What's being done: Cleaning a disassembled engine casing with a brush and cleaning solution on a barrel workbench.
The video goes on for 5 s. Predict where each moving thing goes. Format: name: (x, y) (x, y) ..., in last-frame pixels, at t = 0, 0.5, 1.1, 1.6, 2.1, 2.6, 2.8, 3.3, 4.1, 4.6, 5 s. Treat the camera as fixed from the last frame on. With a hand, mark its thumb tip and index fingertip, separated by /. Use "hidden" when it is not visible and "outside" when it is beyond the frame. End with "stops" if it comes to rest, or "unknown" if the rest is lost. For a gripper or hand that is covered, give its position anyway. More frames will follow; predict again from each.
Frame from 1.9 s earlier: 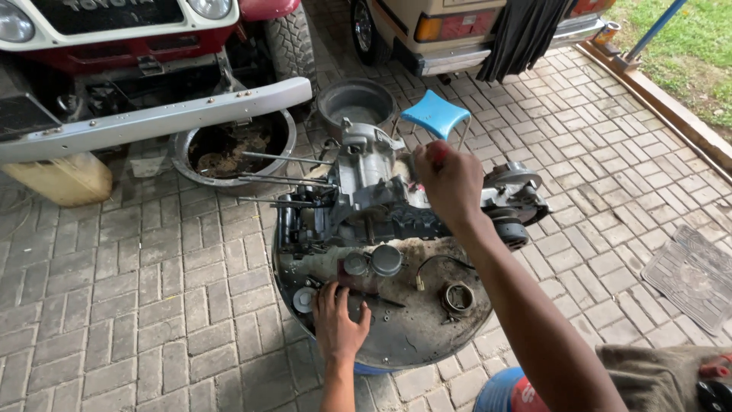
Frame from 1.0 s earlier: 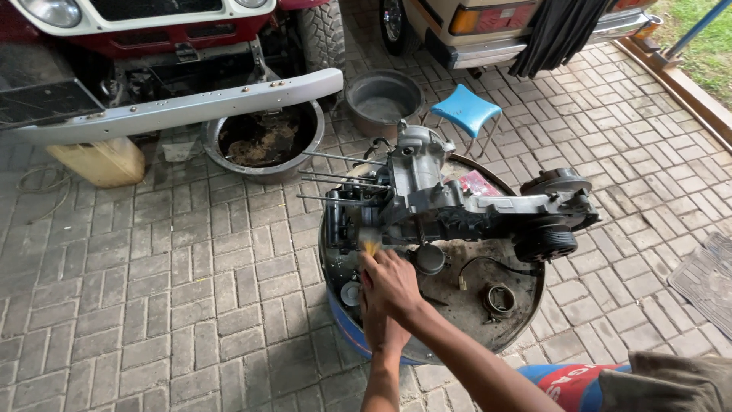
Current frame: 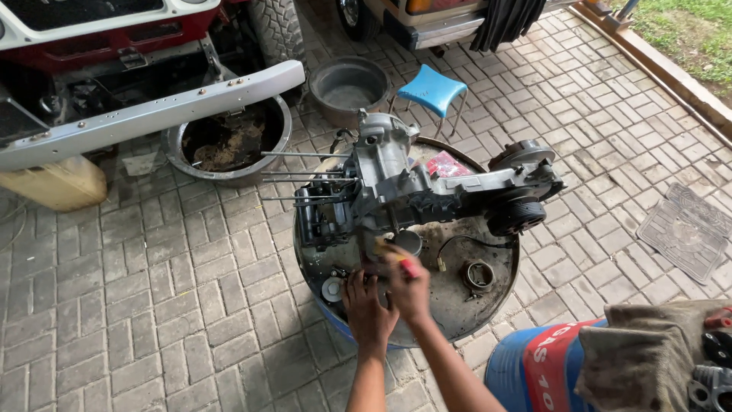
paintbrush with red-tipped yellow handle: (389, 253) (377, 263) (432, 235) (485, 237) (609, 208) (620, 152) (621, 164) (618, 164) (611, 175) (602, 171) (610, 162)
left hand: (385, 299)/(372, 273) (388, 296)/(375, 276) (388, 295)/(378, 283) (390, 296)/(379, 286) (390, 293)/(381, 283) (391, 290)/(382, 282) (391, 290)/(380, 281) (388, 292)/(375, 285) (389, 288)/(381, 286) (511, 167)/(508, 146) (552, 161)/(544, 159)
right hand: (390, 266)/(386, 262) (382, 264)/(375, 256) (424, 242)/(425, 225) (482, 241)/(486, 231) (624, 202)/(610, 207) (634, 136)/(624, 149) (631, 149)/(620, 162) (628, 153)/(619, 164) (625, 170)/(615, 178) (620, 164)/(609, 169) (613, 156)/(612, 159)

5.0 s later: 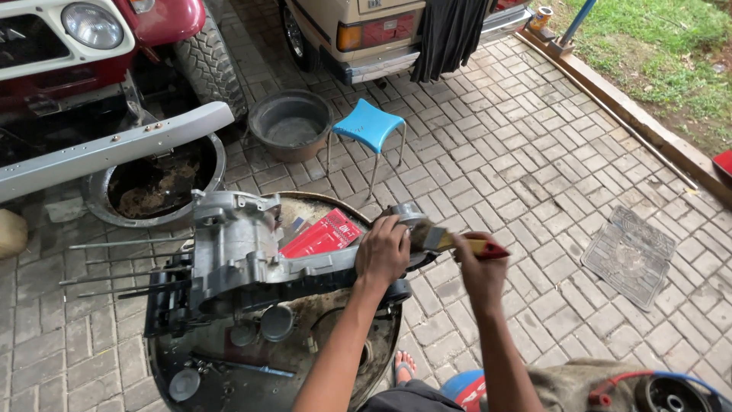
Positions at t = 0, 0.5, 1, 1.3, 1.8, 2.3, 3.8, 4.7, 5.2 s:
paintbrush with red-tipped yellow handle: (456, 241) (460, 227) (475, 220) (436, 208) (457, 220) (463, 233) (467, 178) (411, 203) (407, 208)
left hand: (410, 234)/(408, 230) (409, 237)/(402, 234) (395, 243)/(396, 237) (394, 244)/(395, 237) (395, 245)/(397, 240) (395, 243)/(397, 239) (393, 237)/(385, 235) (391, 229)/(384, 231) (395, 237)/(371, 226)
right hand: (457, 237)/(460, 237) (456, 222)/(455, 223) (466, 213)/(465, 216) (424, 210)/(425, 205) (445, 217)/(446, 211) (453, 239)/(449, 227) (457, 192)/(450, 187) (413, 210)/(405, 207) (403, 214)/(402, 212)

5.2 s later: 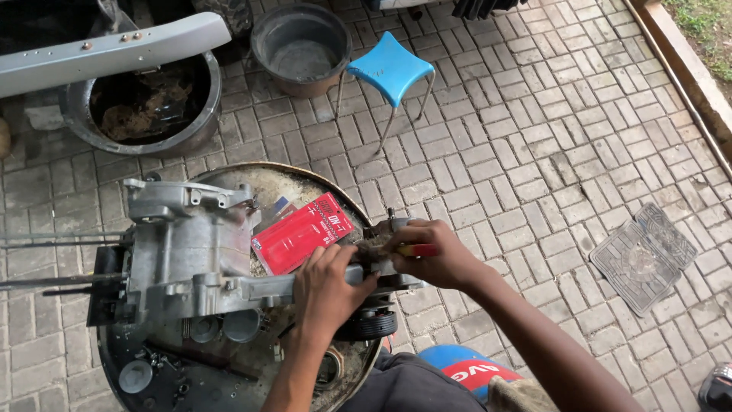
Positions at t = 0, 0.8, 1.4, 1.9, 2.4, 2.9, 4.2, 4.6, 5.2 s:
paintbrush with red-tipped yellow handle: (400, 250) (431, 245) (413, 249) (411, 262) (379, 229) (391, 238) (463, 279) (470, 265) (481, 282)
left hand: (381, 275)/(354, 252) (373, 273)/(349, 224) (375, 275)/(349, 224) (378, 270)/(352, 224) (375, 265)/(351, 224) (375, 265)/(347, 218) (373, 273)/(352, 228) stops
right hand: (394, 257)/(393, 254) (419, 251)/(419, 246) (409, 253)/(404, 249) (397, 265)/(406, 268) (374, 237)/(392, 241) (378, 245)/(374, 242) (463, 275)/(461, 275) (458, 266)/(456, 266) (485, 266)/(484, 274)

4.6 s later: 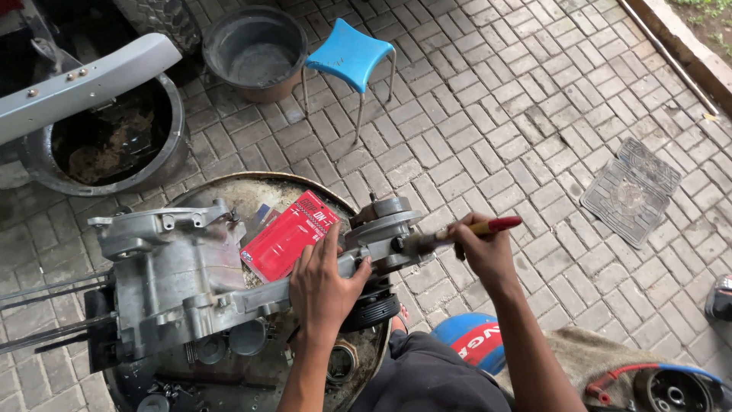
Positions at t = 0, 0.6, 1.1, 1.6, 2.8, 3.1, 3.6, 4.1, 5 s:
paintbrush with red-tipped yellow handle: (461, 233) (475, 247) (487, 251) (467, 245) (405, 261) (400, 265) (358, 244) (350, 235) (395, 216)
left hand: (367, 264)/(338, 225) (367, 265)/(339, 226) (366, 263)/(340, 228) (367, 263)/(342, 229) (373, 289)/(346, 225) (373, 288)/(346, 223) (371, 289)/(342, 226) (370, 285)/(324, 221) (374, 283)/(331, 221)
right hand: (449, 237)/(447, 238) (476, 232)/(476, 239) (479, 241)/(478, 248) (459, 244)/(455, 240) (388, 269)/(392, 263) (385, 272)/(388, 264) (354, 253)/(354, 247) (342, 253)/(344, 246) (378, 215)/(394, 222)

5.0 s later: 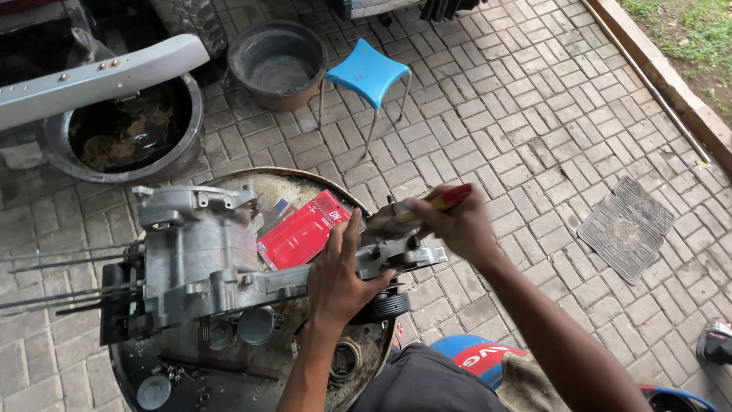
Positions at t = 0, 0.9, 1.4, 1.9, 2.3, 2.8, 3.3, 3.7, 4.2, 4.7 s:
paintbrush with red-tipped yellow handle: (419, 209) (357, 233) (445, 214) (385, 240) (389, 256) (374, 234) (326, 247) (309, 263) (314, 239) (311, 243)
left hand: (390, 274)/(356, 210) (390, 275)/(353, 219) (387, 294)/(356, 215) (376, 296)/(335, 220) (369, 311)/(318, 221) (244, 248)/(221, 226) (172, 288)/(190, 235) (230, 283)/(235, 237) (266, 269)/(267, 249) (259, 270)/(258, 253)
right hand: (404, 206)/(416, 215) (350, 241)/(363, 232) (438, 221)/(444, 220) (369, 255)/(378, 248) (368, 261)/(377, 254) (352, 247)/(352, 240) (317, 255)/(317, 241) (293, 269)/(301, 261) (301, 250)/(304, 241) (290, 257)/(294, 245)

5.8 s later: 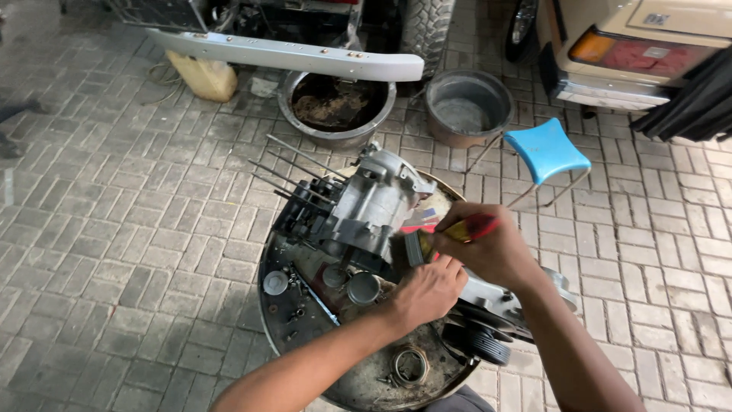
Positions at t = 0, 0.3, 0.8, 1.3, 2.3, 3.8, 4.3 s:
paintbrush with red-tipped yellow handle: (446, 237) (469, 243) (593, 268) (630, 276) (610, 350) (631, 361) (664, 372)
left hand: (454, 286)/(454, 272) (463, 281)/(464, 273) (472, 282)/(473, 267) (558, 286)/(548, 279) (571, 283)/(562, 284) (561, 306)/(530, 296) (563, 314)/(534, 298)
right hand: (431, 236)/(438, 226) (468, 242)/(472, 232) (583, 264)/(593, 258) (630, 270)/(639, 274) (605, 351)/(610, 354) (628, 374)/(631, 369) (657, 385)/(658, 380)

